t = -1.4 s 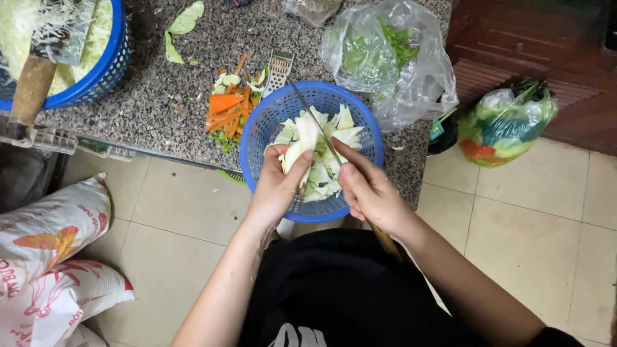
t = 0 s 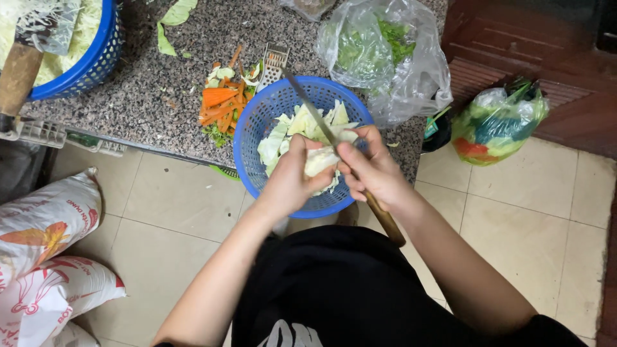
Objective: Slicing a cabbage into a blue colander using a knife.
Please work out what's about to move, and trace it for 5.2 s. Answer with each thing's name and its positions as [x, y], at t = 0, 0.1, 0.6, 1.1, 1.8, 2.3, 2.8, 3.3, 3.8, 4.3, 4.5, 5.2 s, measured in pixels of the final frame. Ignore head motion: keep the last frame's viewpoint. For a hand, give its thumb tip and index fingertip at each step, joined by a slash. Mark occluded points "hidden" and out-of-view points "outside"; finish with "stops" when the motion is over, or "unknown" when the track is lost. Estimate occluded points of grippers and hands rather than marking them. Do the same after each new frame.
wooden-handled kitchen knife: [341, 154] [352, 154] [414, 151] [392, 162] [360, 186] [322, 187] [319, 170] [321, 165] [304, 189] [304, 172] [295, 174] [303, 159]
pale cabbage wedge: [322, 157] [322, 160] [296, 156] [301, 145] [302, 138] [300, 136] [305, 133] [311, 133] [296, 145] [304, 153] [301, 159] [302, 160]
left hand: [331, 171]/[313, 147] [331, 172]/[318, 147] [297, 157]/[309, 148] [281, 142]/[298, 136] [280, 139]/[294, 129] [288, 139]/[297, 120] [294, 146]/[290, 120] [306, 153]/[301, 127] [276, 139]/[291, 147] [296, 156]/[298, 147] [287, 158]/[289, 150] [290, 156]/[301, 156]
right hand: [343, 148]/[347, 135] [362, 138]/[358, 141] [422, 117]/[393, 141] [389, 137]/[384, 145] [354, 164]/[344, 137] [315, 202]/[317, 146] [320, 183]/[325, 133] [318, 180]/[327, 133] [293, 209]/[305, 133] [300, 184]/[309, 139] [291, 190]/[301, 136] [303, 165]/[304, 153]

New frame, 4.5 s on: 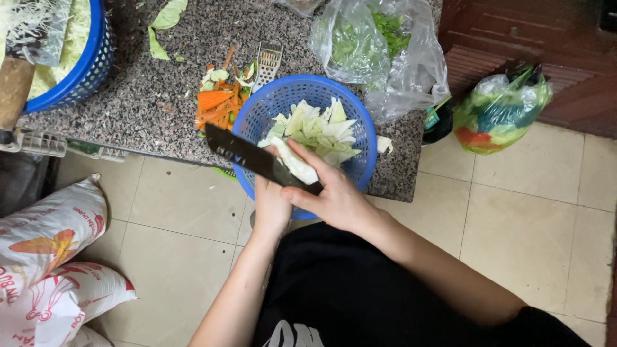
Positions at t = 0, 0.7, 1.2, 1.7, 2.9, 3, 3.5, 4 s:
wooden-handled kitchen knife: [289, 178] [297, 162] [344, 159] [434, 145] [367, 129] [372, 118] [344, 117] [344, 117]
blue colander with cabbage pieces: [304, 147] [304, 147] [304, 147] [304, 147] [202, 97] [216, 89] [250, 98] [284, 99]
small white cabbage core chunk: [384, 145] [384, 145] [384, 145] [384, 145] [384, 145] [384, 145] [368, 125] [376, 140]
left hand: [281, 161]/[283, 153] [285, 158]/[297, 158] [266, 145]/[278, 146] [285, 167]/[253, 126] [187, 173]/[172, 148] [198, 171]/[184, 145] [223, 172]/[215, 157] [239, 168]/[234, 152]
right hand: [286, 194]/[294, 139] [297, 168]/[299, 155] [327, 129]/[336, 130] [432, 119]/[417, 128] [349, 134]/[378, 105] [358, 122]/[392, 94] [369, 135]/[384, 113] [393, 135]/[401, 125]

